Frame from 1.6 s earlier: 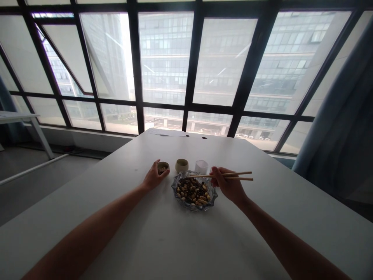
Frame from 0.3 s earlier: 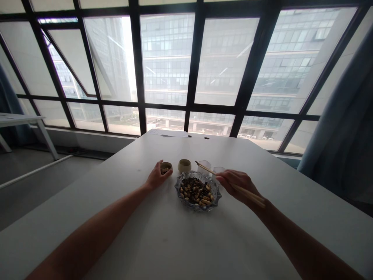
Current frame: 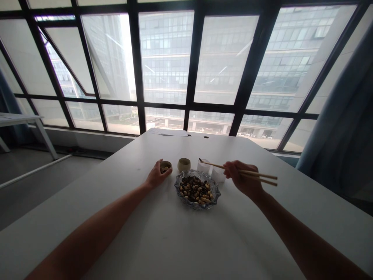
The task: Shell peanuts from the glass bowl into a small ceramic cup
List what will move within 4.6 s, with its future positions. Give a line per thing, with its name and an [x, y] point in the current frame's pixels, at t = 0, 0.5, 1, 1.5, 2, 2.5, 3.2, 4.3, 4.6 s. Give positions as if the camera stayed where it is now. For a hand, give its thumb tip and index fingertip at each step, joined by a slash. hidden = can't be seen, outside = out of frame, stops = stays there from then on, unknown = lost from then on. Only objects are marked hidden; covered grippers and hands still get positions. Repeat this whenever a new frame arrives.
pair of wooden chopsticks: [234, 170] [245, 163] [225, 175] [225, 174] [225, 173] [228, 170] [228, 175] [248, 163] [251, 165]
left hand: [171, 169]/[163, 159] [171, 169]/[163, 159] [171, 169]/[163, 159] [172, 173]/[163, 160] [171, 173]/[163, 160] [172, 173]/[163, 161] [190, 167]/[187, 153] [205, 169]/[201, 154] [206, 168]/[208, 152]
right hand: [227, 163]/[225, 171] [234, 156]/[234, 166] [213, 171]/[215, 180] [214, 168]/[215, 177] [218, 164]/[216, 174] [226, 159]/[222, 169] [218, 167]/[217, 179] [251, 152]/[242, 161] [251, 154]/[241, 162]

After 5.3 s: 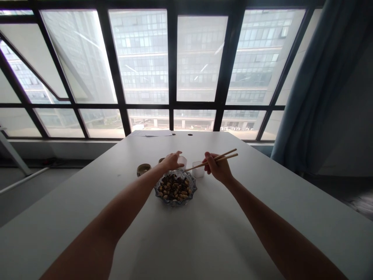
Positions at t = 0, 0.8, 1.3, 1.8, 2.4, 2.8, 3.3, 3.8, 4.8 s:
pair of wooden chopsticks: [211, 161] [207, 162] [208, 163] [200, 166] [188, 170] [187, 171] [182, 180] [197, 163] [222, 153]
left hand: [184, 167]/[182, 153] [151, 173]/[142, 160] [150, 177]/[143, 163] [153, 178]/[146, 163] [153, 179]/[148, 164] [153, 179]/[147, 164] [153, 178]/[145, 164] [152, 173]/[142, 163] [198, 172]/[204, 153]

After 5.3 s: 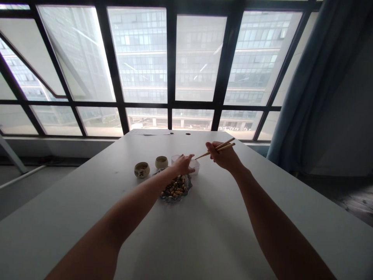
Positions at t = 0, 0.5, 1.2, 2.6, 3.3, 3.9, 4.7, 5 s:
pair of wooden chopsticks: [215, 150] [189, 163] [180, 172] [187, 170] [188, 167] [181, 171] [184, 169] [185, 168]
left hand: [194, 171]/[194, 155] [150, 163]/[146, 153] [146, 171]/[142, 161] [162, 167]/[167, 155] [162, 167]/[163, 157] [155, 167]/[152, 155] [144, 176]/[141, 164] [144, 176]/[141, 164]
right hand: [204, 143]/[209, 154] [178, 159]/[184, 169] [170, 168]/[175, 177] [176, 165]/[182, 172] [179, 161]/[180, 171] [172, 165]/[175, 174] [174, 164]/[177, 172] [175, 163]/[178, 172]

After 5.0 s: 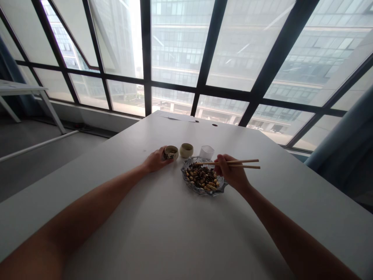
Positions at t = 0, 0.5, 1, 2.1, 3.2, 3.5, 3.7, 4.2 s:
pair of wooden chopsticks: [227, 163] [223, 168] [232, 159] [229, 159] [233, 156] [230, 158] stops
right hand: [218, 155]/[216, 165] [210, 162]/[215, 172] [222, 150]/[220, 158] [216, 154]/[219, 165] [220, 150]/[222, 162] stops

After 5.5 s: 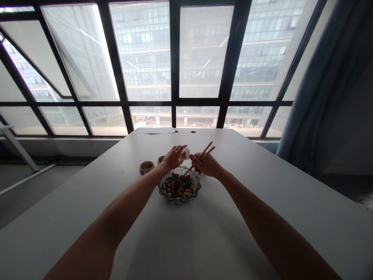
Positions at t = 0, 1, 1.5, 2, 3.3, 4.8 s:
pair of wooden chopsticks: [199, 160] [197, 161] [209, 150] [209, 152] [209, 151] [224, 146]
left hand: [182, 160]/[187, 146] [181, 161]/[185, 149] [182, 163]/[183, 147] [186, 163]/[183, 151] [155, 176]/[149, 162] [203, 169]/[204, 152]
right hand: [188, 156]/[193, 165] [186, 159]/[192, 167] [199, 144]/[200, 154] [201, 144]/[203, 157] [202, 141]/[203, 154] [214, 137]/[217, 150]

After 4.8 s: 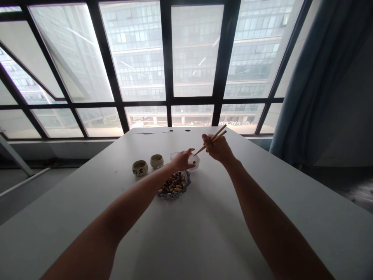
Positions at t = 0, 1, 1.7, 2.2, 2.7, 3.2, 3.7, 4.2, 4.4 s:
pair of wooden chopsticks: [210, 142] [203, 146] [195, 153] [196, 147] [170, 145] [156, 148] [171, 151] [178, 174] [182, 177]
left hand: [194, 166]/[195, 150] [142, 165]/[136, 158] [146, 170]/[139, 159] [147, 173]/[142, 160] stops
right hand: [200, 134]/[204, 147] [193, 137]/[198, 150] [184, 146]/[192, 159] [186, 137]/[190, 151] [161, 136]/[165, 149] [145, 141]/[151, 153] [158, 147]/[164, 158] [164, 170]/[176, 180] [169, 174]/[178, 185]

